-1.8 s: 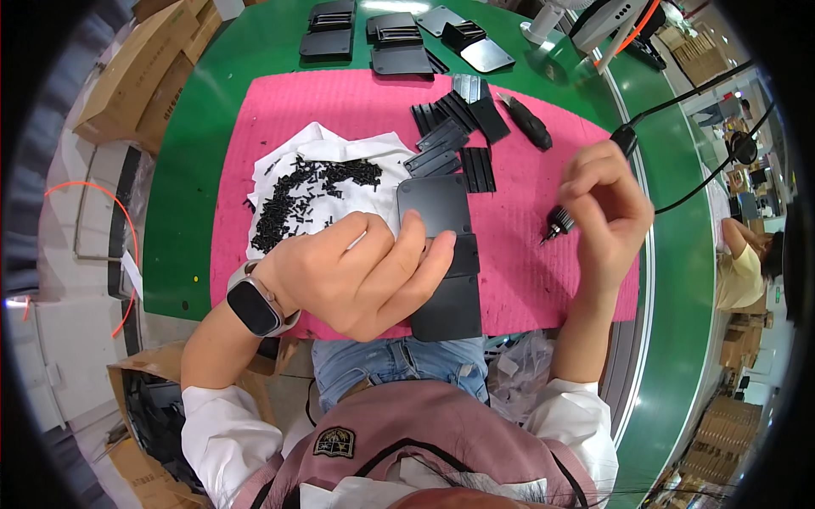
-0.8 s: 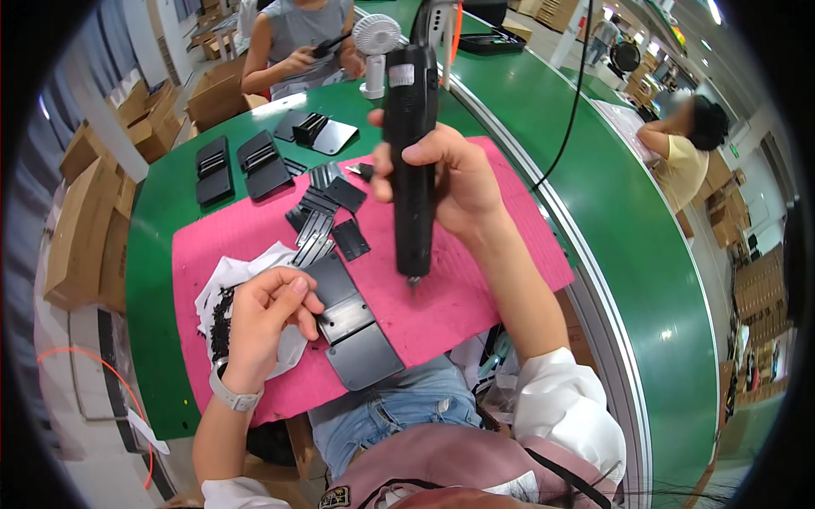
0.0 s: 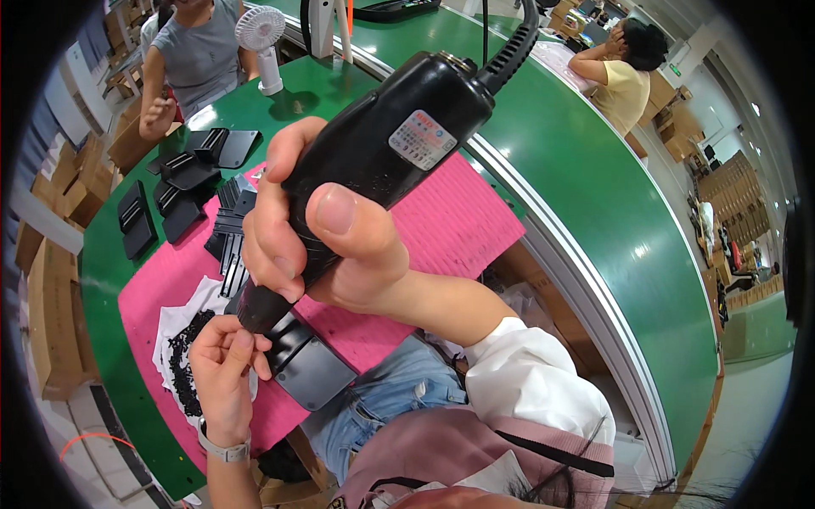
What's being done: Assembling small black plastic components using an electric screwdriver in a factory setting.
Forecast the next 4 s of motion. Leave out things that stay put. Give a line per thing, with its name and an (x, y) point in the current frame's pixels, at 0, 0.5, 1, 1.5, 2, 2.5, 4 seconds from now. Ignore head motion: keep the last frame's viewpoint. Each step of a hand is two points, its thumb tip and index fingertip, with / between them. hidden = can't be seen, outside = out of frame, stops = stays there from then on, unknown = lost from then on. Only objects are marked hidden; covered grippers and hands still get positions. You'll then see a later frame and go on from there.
black corded electric screwdriver: (363, 178) (310, 250) (270, 227) (233, 265) (261, 269) (319, 229) (249, 289)
black hinged plastic stand: (292, 344) (292, 344) (292, 344) (289, 341) (286, 336) (275, 349) (288, 339)
left hand: (240, 328)/(247, 323) (253, 337)/(251, 320) (242, 346)/(219, 315) (268, 349)/(239, 316) (265, 345)/(231, 306) (248, 353)/(231, 319) (250, 336)/(231, 322)
right hand: (326, 200)/(271, 162) (422, 179)/(288, 147) (273, 221)/(223, 197) (224, 333)/(217, 275) (225, 347)/(233, 294) (384, 182)/(292, 171) (249, 308)/(196, 265)

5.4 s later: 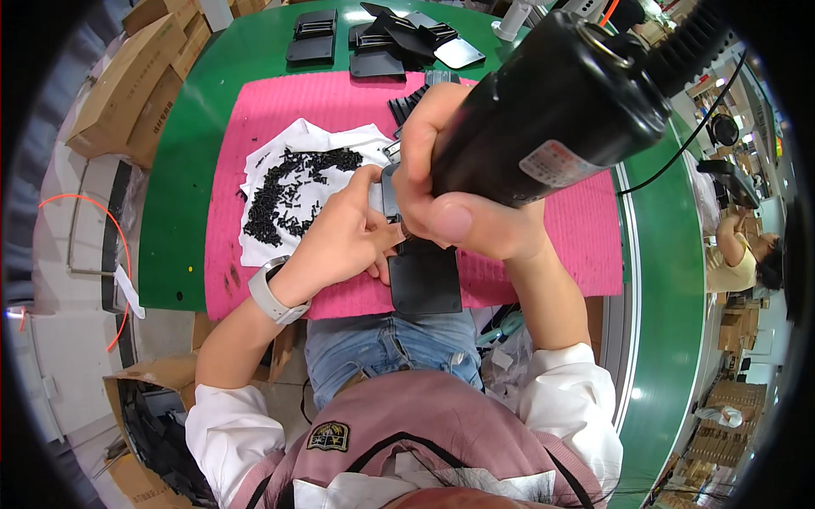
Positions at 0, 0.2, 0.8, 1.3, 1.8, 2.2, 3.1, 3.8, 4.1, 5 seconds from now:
black corded electric screwdriver: (528, 134) (533, 133) (437, 157) (577, 158) (586, 169) stops
black hinged plastic stand: (420, 248) (422, 246) (421, 284) (440, 229) (447, 249) (378, 196) (239, 296) (208, 385) hidden hidden
left hand: (397, 234)/(384, 189) (398, 232)/(387, 183) (389, 236)/(396, 210) (406, 262)/(404, 185) (406, 258)/(437, 250) (326, 167)/(342, 143) (197, 284)/(199, 245) (183, 391)/(188, 381) (168, 447)/(176, 441) (153, 271)/(130, 260)
right hand: (420, 204)/(426, 147) (429, 208)/(430, 153) (374, 247)/(388, 160) (565, 143)/(579, 122) (445, 285)/(452, 230) (397, 266)/(416, 207) (585, 440)/(535, 459) (330, 486)/(252, 505) outside (414, 215)/(419, 104)

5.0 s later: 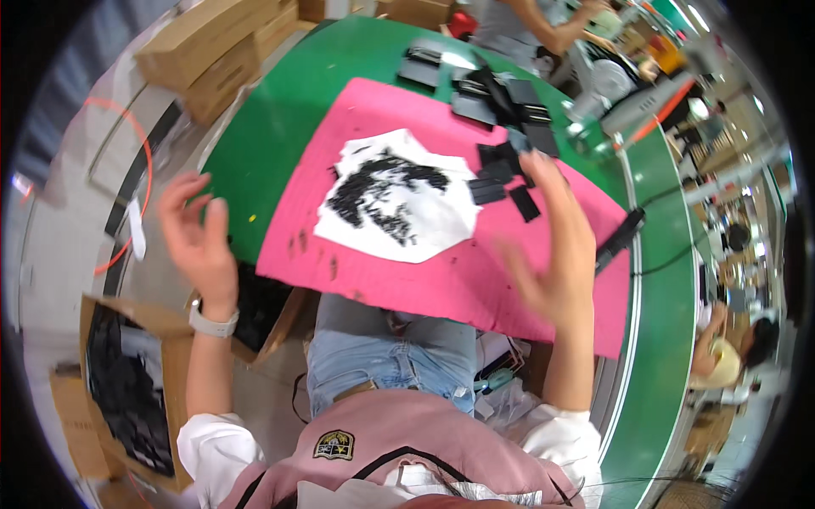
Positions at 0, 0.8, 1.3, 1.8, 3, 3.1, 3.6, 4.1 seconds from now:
black corded electric screwdriver: (614, 244) (614, 244) (614, 244) (614, 244) (614, 244) (614, 244) (604, 237) (675, 235)
black hinged plastic stand: hidden (513, 96) (476, 149) (479, 171) (486, 245) stops
small black cover plate: hidden hidden (534, 180) (506, 170) (492, 244) stops
left hand: (215, 201)/(197, 178) (456, 112)/(455, 109) (467, 141)/(468, 138) (478, 162)/(479, 160) (412, 179)/(407, 168) (407, 165)/(402, 159) (413, 147)/(409, 148) (505, 186)/(504, 196)
right hand: (500, 238)/(542, 156) (502, 127)/(541, 86) (527, 184)/(544, 172) (511, 195)/(516, 167) (529, 250)/(537, 224) (601, 208)/(610, 203) (607, 219)/(615, 220) (721, 255)/(705, 171)

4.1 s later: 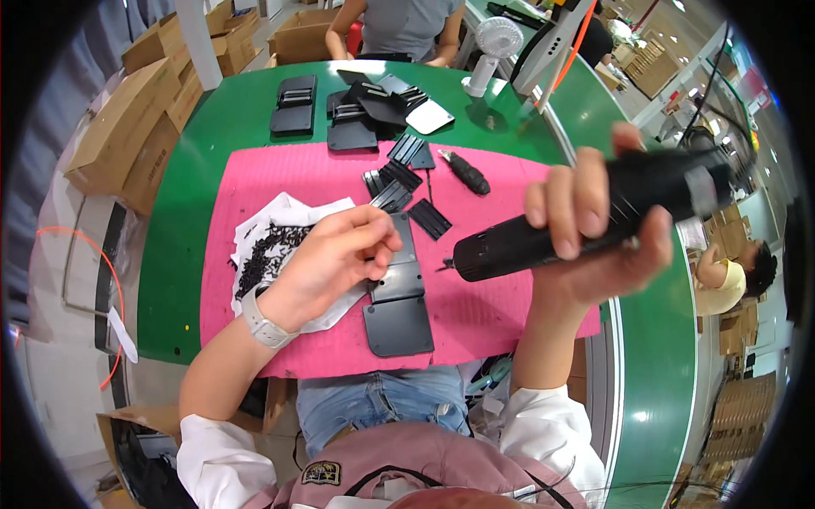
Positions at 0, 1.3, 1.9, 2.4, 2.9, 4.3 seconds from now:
black corded electric screwdriver: (592, 219) (520, 217) (475, 214) (493, 206) (547, 233) (456, 234)
left hand: (381, 222)/(386, 232) (363, 269)/(357, 235) (379, 285)/(373, 250) (381, 282)/(377, 250) (375, 276)/(382, 253) (379, 279)/(370, 255)
right hand: (672, 224)/(618, 110) (571, 208)/(545, 155) (449, 246)/(467, 192) (444, 234)/(461, 198) (626, 234)/(583, 181) (492, 235)/(458, 169)

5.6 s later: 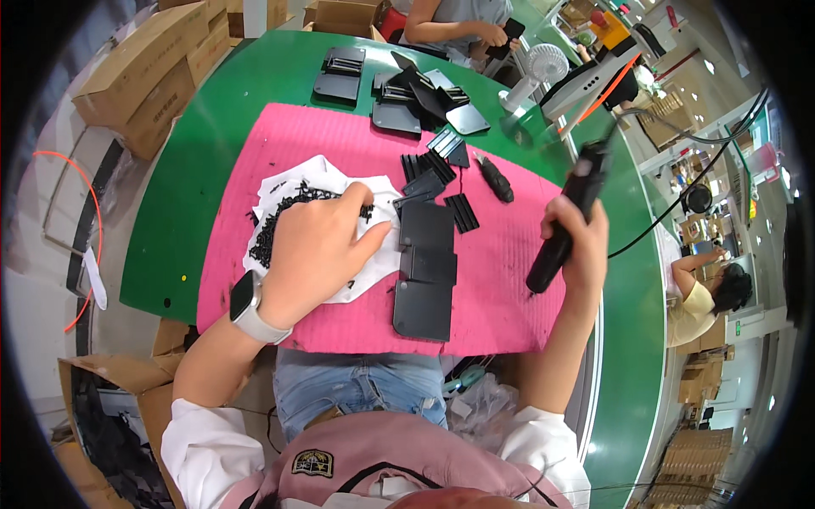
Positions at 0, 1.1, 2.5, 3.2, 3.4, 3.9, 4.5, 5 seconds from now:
black corded electric screwdriver: (568, 219) (566, 237) stops
black hinged plastic stand: (427, 270) (392, 192) hidden hidden hidden hidden hidden hidden
black hinged plastic stand: hidden hidden hidden hidden hidden (428, 74) (359, 149) (378, 174)
small black cover plate: (432, 266) (397, 224) hidden hidden hidden hidden hidden hidden
small black cover plate: hidden hidden hidden hidden (418, 209) (418, 209) (423, 204) (453, 171)
left hand: (377, 230)/(367, 203) (400, 245)/(376, 178) (127, 439)/(124, 446) (81, 349)/(72, 344) (172, 202)/(159, 181) (347, 124)/(356, 125) (334, 138)/(344, 123) (354, 157)/(364, 133)
right hand: (561, 197)/(564, 181) (378, 277)/(422, 172) (449, 197)/(438, 200) (424, 207)/(417, 207) (430, 162)/(434, 144) (446, 98)/(451, 94) (426, 214)/(416, 181) (455, 190)/(462, 168)

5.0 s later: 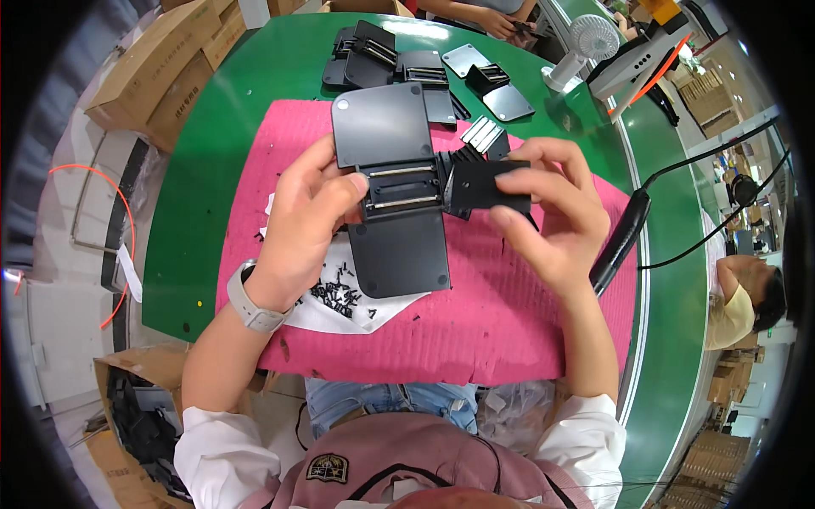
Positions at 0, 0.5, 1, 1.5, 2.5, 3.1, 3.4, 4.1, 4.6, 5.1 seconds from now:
black corded electric screwdriver: (619, 244) (619, 244) (619, 244) (619, 244) (619, 244) (619, 244) (610, 249) (681, 334) (642, 350) (632, 357)
black hinged plastic stand: (396, 188) (410, 216) (422, 236) (490, 299) (473, 298) stops
small black cover plate: (489, 186) (424, 217) (431, 241) (497, 303) (482, 300) stops
left hand: (362, 173)/(376, 136) (385, 201)/(399, 154) (429, 244)/(434, 180) (276, 206)/(278, 196) (304, 257)/(295, 237) (293, 225)/(285, 223) (292, 214)/(282, 212) (478, 249)/(472, 276) (472, 261)/(477, 279) (470, 261)/(476, 278)
right hand: (492, 207)/(499, 180) (443, 253)/(452, 223) (453, 270)/(452, 247) (504, 328)/(514, 306) (490, 323)/(499, 302) (528, 298)/(537, 279) (623, 233)/(643, 229) (731, 393)/(761, 263) (679, 429)/(709, 356) (662, 442)/(700, 367)

